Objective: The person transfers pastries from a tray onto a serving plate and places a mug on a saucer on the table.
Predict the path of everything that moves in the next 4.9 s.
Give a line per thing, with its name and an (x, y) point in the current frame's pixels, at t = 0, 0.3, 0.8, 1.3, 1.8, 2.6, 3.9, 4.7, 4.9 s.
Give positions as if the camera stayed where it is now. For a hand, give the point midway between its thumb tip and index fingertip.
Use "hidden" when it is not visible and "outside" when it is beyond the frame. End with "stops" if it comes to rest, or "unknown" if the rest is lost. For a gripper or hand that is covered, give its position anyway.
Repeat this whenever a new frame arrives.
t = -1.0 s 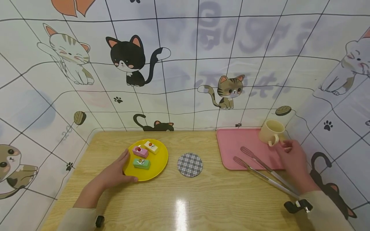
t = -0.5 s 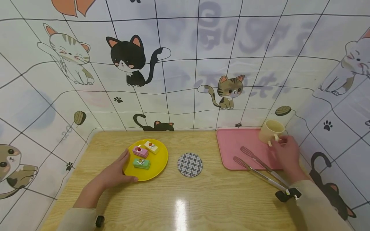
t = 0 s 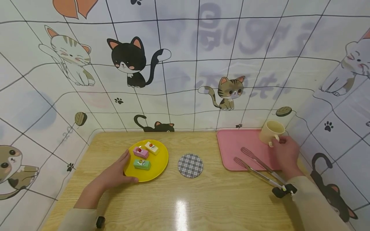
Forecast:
cream yellow mug: (271, 132) (272, 132) (272, 133) (272, 130) (270, 131) (259, 133) (236, 138) (225, 143) (222, 145)
left hand: (137, 166) (137, 166) (137, 167) (136, 166) (137, 165) (146, 161) (180, 163) (185, 165) (185, 166)
right hand: (279, 138) (279, 138) (280, 139) (281, 138) (281, 139) (272, 142) (250, 149) (238, 152) (236, 153)

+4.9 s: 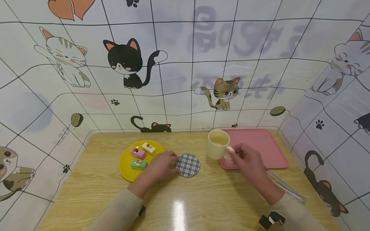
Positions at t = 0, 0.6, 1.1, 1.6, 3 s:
cream yellow mug: (218, 144) (210, 147) (201, 151) (194, 156) (190, 159)
right hand: (232, 153) (223, 155) (215, 159) (207, 163) (202, 168)

